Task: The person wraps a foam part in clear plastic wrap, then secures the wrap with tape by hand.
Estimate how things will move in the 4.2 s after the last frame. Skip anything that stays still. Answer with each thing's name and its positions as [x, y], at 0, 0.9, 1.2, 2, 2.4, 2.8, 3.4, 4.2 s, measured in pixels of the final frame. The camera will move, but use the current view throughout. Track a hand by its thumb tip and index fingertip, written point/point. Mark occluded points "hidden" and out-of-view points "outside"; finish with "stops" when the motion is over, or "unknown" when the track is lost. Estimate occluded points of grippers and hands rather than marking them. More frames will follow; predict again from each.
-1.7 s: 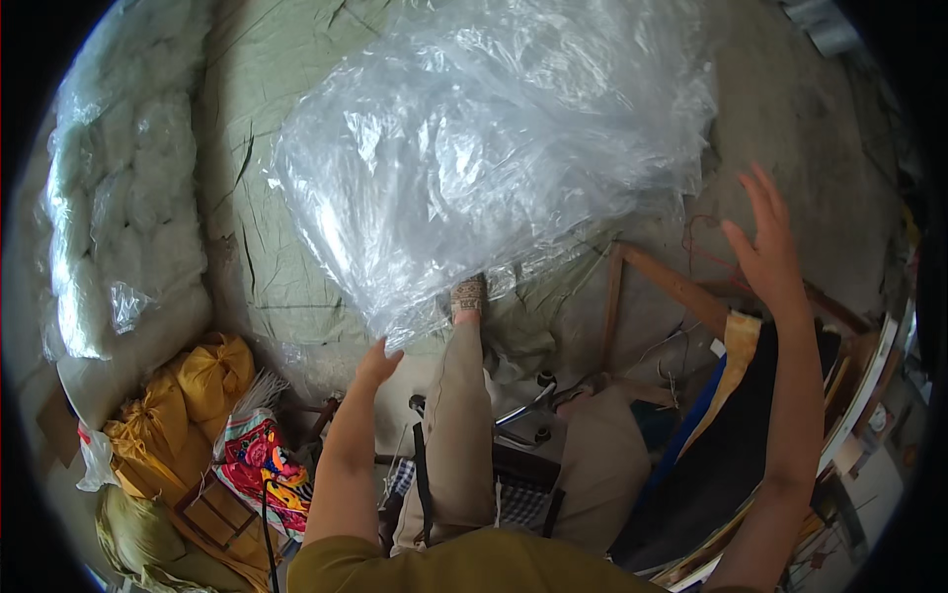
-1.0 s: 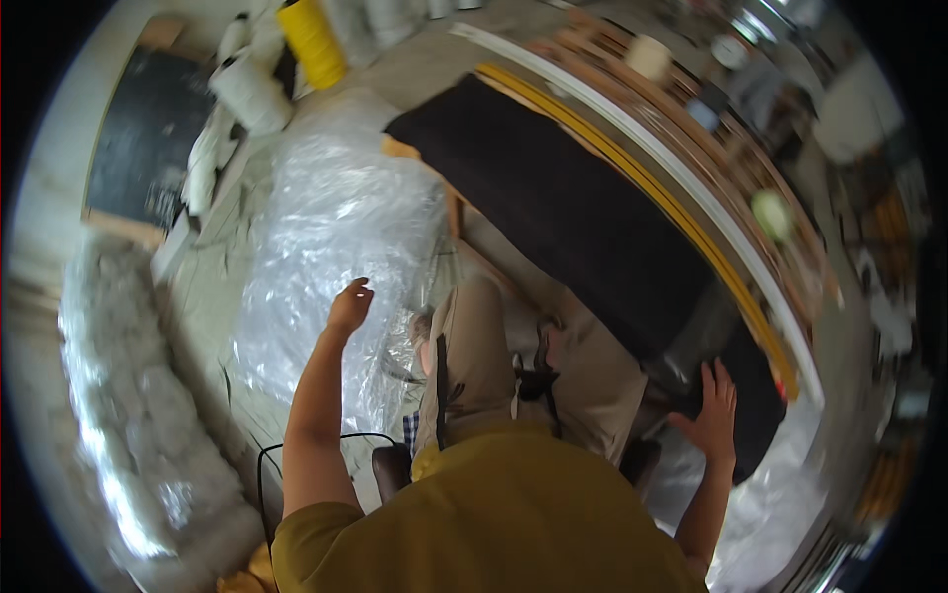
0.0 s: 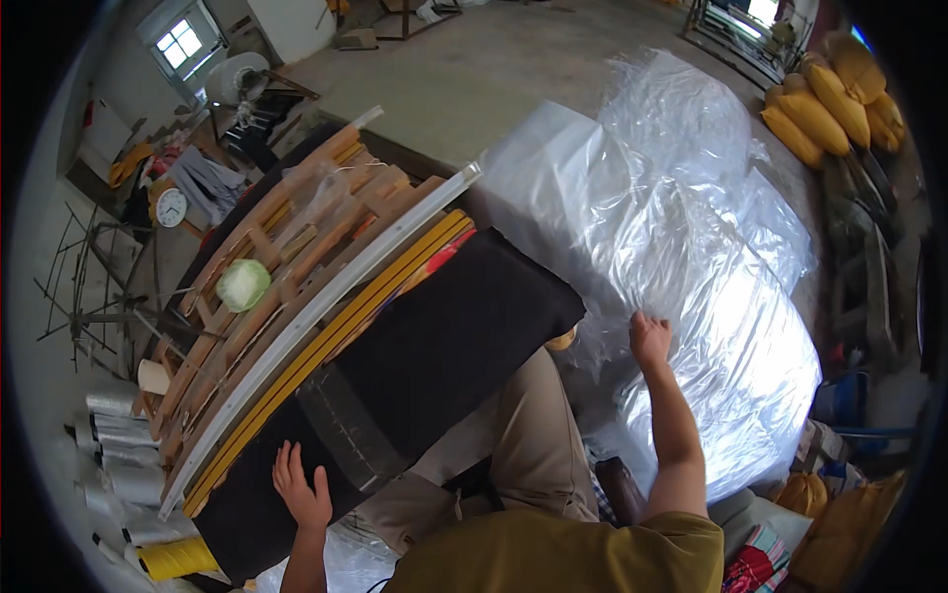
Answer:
clear plastic sheet: [667, 282] [575, 331] [508, 338] [377, 442] [334, 469] [378, 440] [326, 471] [409, 392]
left hand: [319, 468]/[295, 447] [455, 449]/[461, 423] [362, 418]/[368, 418] [244, 506]/[254, 488] [214, 532]/[205, 530] [211, 536]/[198, 546] [229, 551]/[229, 554] [217, 510]/[200, 515]
right hand: [638, 325]/[645, 315] [539, 418]/[539, 408] [589, 398]/[583, 386] [415, 368]/[411, 351] [456, 322]/[450, 281] [499, 289]/[503, 252] [515, 284]/[518, 244] [543, 283]/[550, 264]

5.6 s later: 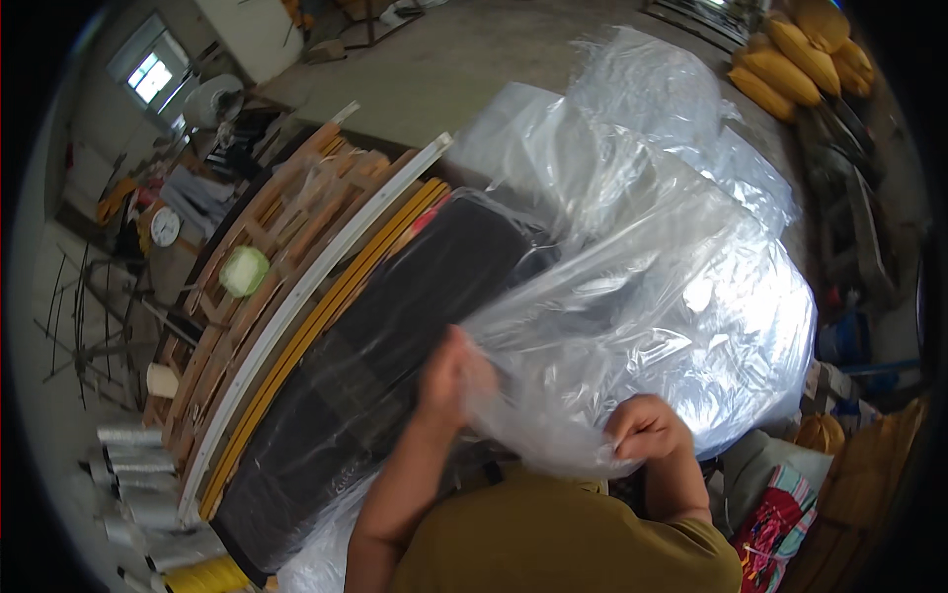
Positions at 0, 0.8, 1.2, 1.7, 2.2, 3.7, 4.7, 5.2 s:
clear plastic sheet: [570, 363] [576, 343] [495, 408] [371, 377] [306, 408] [330, 459] [375, 430] [381, 426]
left hand: [473, 342]/[489, 355] [501, 413]/[492, 411] [455, 446]/[446, 392] [284, 434]/[267, 418] [219, 555]/[205, 538] [253, 490]/[236, 490] [238, 549]/[235, 551] [240, 557]/[237, 556]
right hand: [613, 445]/[614, 445] [663, 259]/[654, 251] [521, 286]/[529, 260] [520, 270]/[512, 262] [543, 58]/[539, 37] [466, 250]/[461, 220] [455, 319]/[449, 281] [451, 286]/[442, 259]

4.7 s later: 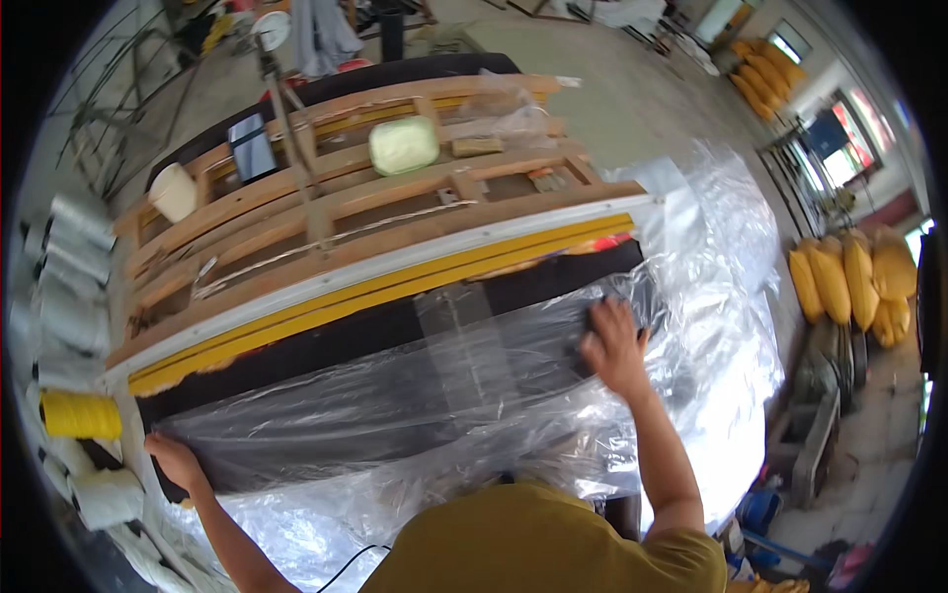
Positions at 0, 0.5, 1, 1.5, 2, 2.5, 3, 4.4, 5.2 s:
clear plastic sheet: [444, 408] [455, 407] [394, 410] [391, 379] [427, 378] [453, 437] [472, 434] [428, 429] [475, 408]
left hand: [159, 443]/[154, 443] [157, 452]/[152, 447] [164, 422]/[161, 419] [167, 373]/[159, 375] [143, 418]/[135, 414] [288, 422]/[272, 397] [212, 452]/[215, 449] [182, 421]/[183, 417] [160, 433]/[157, 432]
right hand: [583, 345]/[595, 309] [600, 317]/[606, 289] [636, 241]/[633, 237] [638, 222]/[652, 225] [619, 240]/[631, 228] [514, 350]/[518, 350] [559, 415]/[559, 371] [673, 419]/[677, 394] [636, 336]/[646, 309]

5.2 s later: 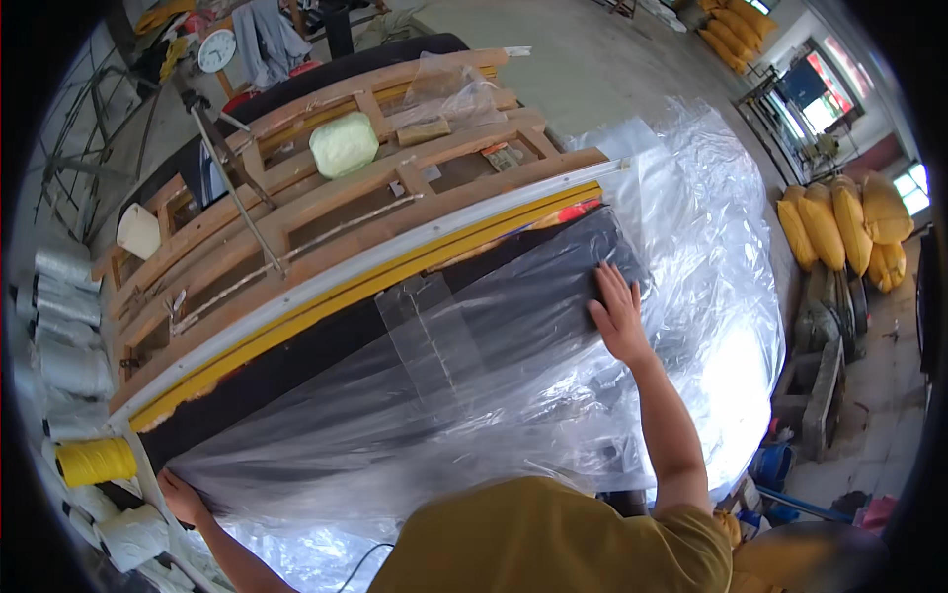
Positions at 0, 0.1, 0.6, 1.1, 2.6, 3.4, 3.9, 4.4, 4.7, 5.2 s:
clear plastic sheet: [452, 400] [450, 388] [450, 386] [443, 383] [386, 381] [489, 421] [424, 410] [405, 425] [428, 406] [438, 396]
left hand: [165, 470]/[162, 469] [164, 470]/[161, 469] [163, 481]/[160, 479] [165, 481]/[161, 478] [155, 446]/[149, 442] [483, 373]/[477, 367] [181, 457]/[181, 457] [179, 444]/[180, 446] [180, 441]/[180, 442] [162, 478]/[163, 482]
right hand: [611, 305]/[617, 276] [624, 282]/[631, 260] [627, 290]/[634, 280] [595, 239]/[600, 226] [590, 204]/[589, 195] [541, 298]/[538, 285] [524, 298]/[534, 260] [455, 458]/[451, 444] [623, 243]/[633, 235] [623, 337]/[622, 343]

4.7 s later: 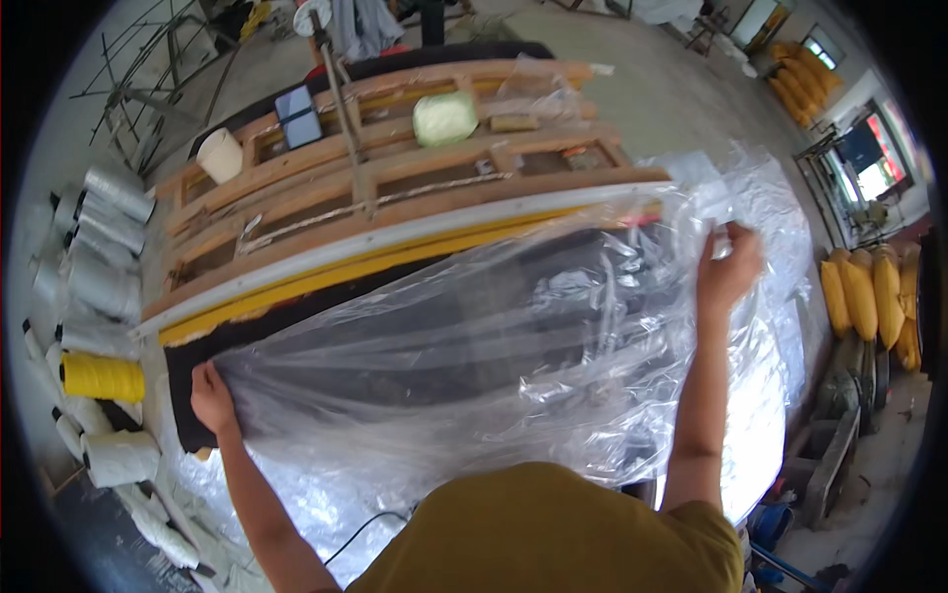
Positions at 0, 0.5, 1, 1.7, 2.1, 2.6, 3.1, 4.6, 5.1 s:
clear plastic sheet: [481, 363] [484, 366] [489, 370] [485, 347] [510, 380] [526, 399] [384, 385] [511, 399] [575, 379]
left hand: [210, 362]/[209, 364] [177, 399]/[176, 403] [178, 401]/[178, 404] [176, 405]/[174, 406] [165, 463]/[164, 460] [180, 516]/[177, 526] [171, 396]/[170, 393] [266, 467]/[262, 466] [515, 334]/[518, 321]
right hand: [679, 249]/[689, 242] [663, 344]/[662, 351] [706, 318]/[711, 321] [667, 303]/[675, 280] [611, 312]/[627, 274] [630, 269]/[638, 253] [673, 226]/[676, 221] [532, 370]/[524, 368] [614, 336]/[615, 306]

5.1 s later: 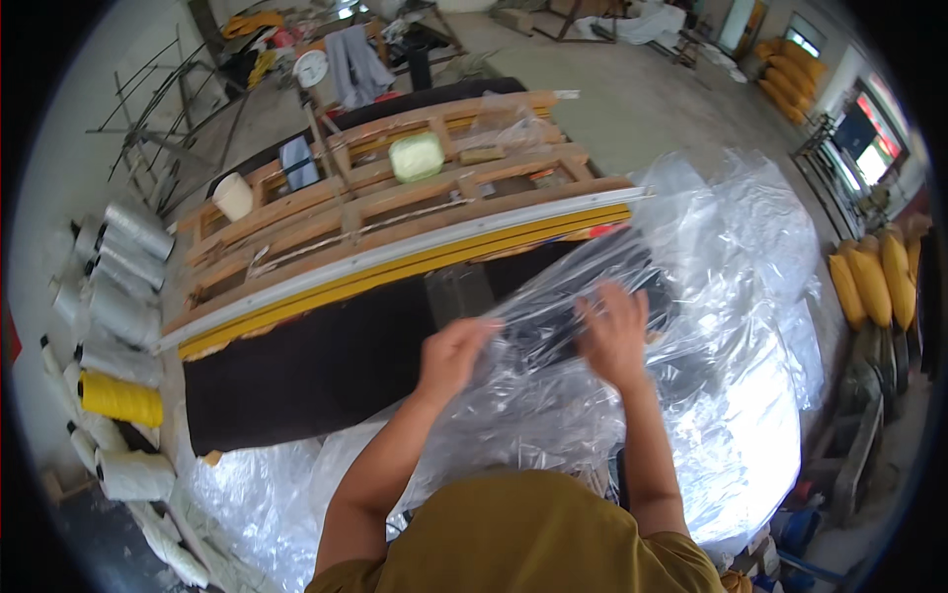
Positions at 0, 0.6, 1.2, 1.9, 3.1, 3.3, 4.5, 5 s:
clear plastic sheet: [548, 378] [502, 383] [404, 400] [424, 389] [496, 349] [492, 339] [456, 388] [399, 362]
left hand: [486, 335]/[490, 325] [264, 331]/[272, 334] [232, 364]/[244, 372] [234, 358]/[243, 368] [204, 396]/[204, 406] [203, 393]/[204, 405] [192, 497]/[188, 493] [209, 335]/[203, 339]
right hand: [589, 337]/[583, 306] [577, 306]/[591, 271] [491, 283]/[486, 251] [322, 395]/[313, 411] [747, 362]/[746, 358] [746, 289]/[752, 271] [571, 254]/[570, 244] [637, 209]/[646, 212]

